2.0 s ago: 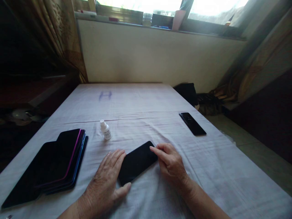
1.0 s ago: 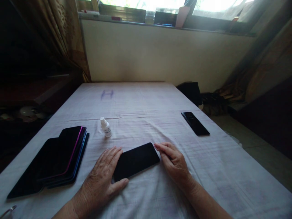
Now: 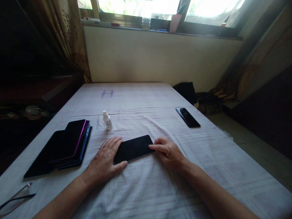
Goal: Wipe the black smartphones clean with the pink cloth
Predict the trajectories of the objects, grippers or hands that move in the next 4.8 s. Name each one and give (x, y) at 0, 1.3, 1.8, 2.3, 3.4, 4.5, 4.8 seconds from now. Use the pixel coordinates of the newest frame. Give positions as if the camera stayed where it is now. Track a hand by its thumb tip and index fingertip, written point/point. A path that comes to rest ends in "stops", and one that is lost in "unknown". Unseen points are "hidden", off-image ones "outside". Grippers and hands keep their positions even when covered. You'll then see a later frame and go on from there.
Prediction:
small pink cloth: (151, 147) (150, 140) hidden hidden hidden (155, 142) (152, 149)
right hand: (156, 148)/(147, 147) (154, 140)/(146, 141) (153, 139)/(145, 140) (151, 138)/(143, 137) (154, 147)/(144, 147) (154, 147)/(147, 141) (151, 154)/(142, 148)

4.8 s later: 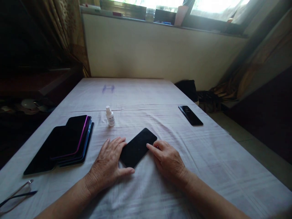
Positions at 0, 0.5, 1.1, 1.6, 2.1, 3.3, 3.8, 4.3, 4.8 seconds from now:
black smartphone: (138, 148) (138, 148) (137, 147) (137, 147) (137, 147) (136, 148) (133, 152) (137, 147) (138, 147)
small pink cloth: (156, 147) hidden hidden hidden hidden hidden hidden hidden (155, 134)
right hand: (155, 151)/(146, 146) (156, 148)/(146, 143) (154, 148)/(145, 143) (151, 145)/(143, 140) (147, 142)/(141, 138) (145, 137)/(141, 134) (137, 140)/(134, 139) (149, 130)/(145, 130) (157, 137)/(152, 135)

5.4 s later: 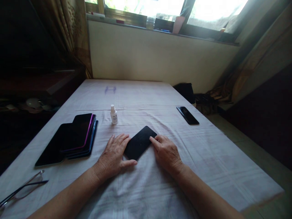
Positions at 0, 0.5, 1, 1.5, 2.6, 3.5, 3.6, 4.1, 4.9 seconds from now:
left hand: (136, 162)/(131, 139) (136, 163)/(131, 139) (136, 162)/(131, 139) (136, 162)/(132, 139) (136, 163)/(132, 139) (134, 164)/(132, 139) (133, 161)/(132, 138) (128, 152)/(127, 141) (127, 158)/(126, 137)
right hand: (156, 144)/(149, 138) (156, 142)/(149, 137) (155, 144)/(148, 138) (157, 141)/(151, 136) (158, 138)/(152, 134) (154, 135)/(147, 132) (159, 132)/(153, 128) (158, 131)/(155, 131) (158, 132)/(155, 132)

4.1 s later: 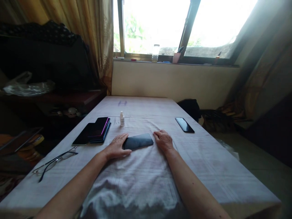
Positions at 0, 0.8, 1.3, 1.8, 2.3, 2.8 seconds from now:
small pink cloth: hidden hidden (155, 134) (150, 137) stops
left hand: (129, 147)/(130, 138) (128, 151)/(129, 136) stops
right hand: (155, 134)/(153, 134) (155, 134)/(154, 136) (156, 133)/(153, 133) (154, 138)/(148, 137) stops

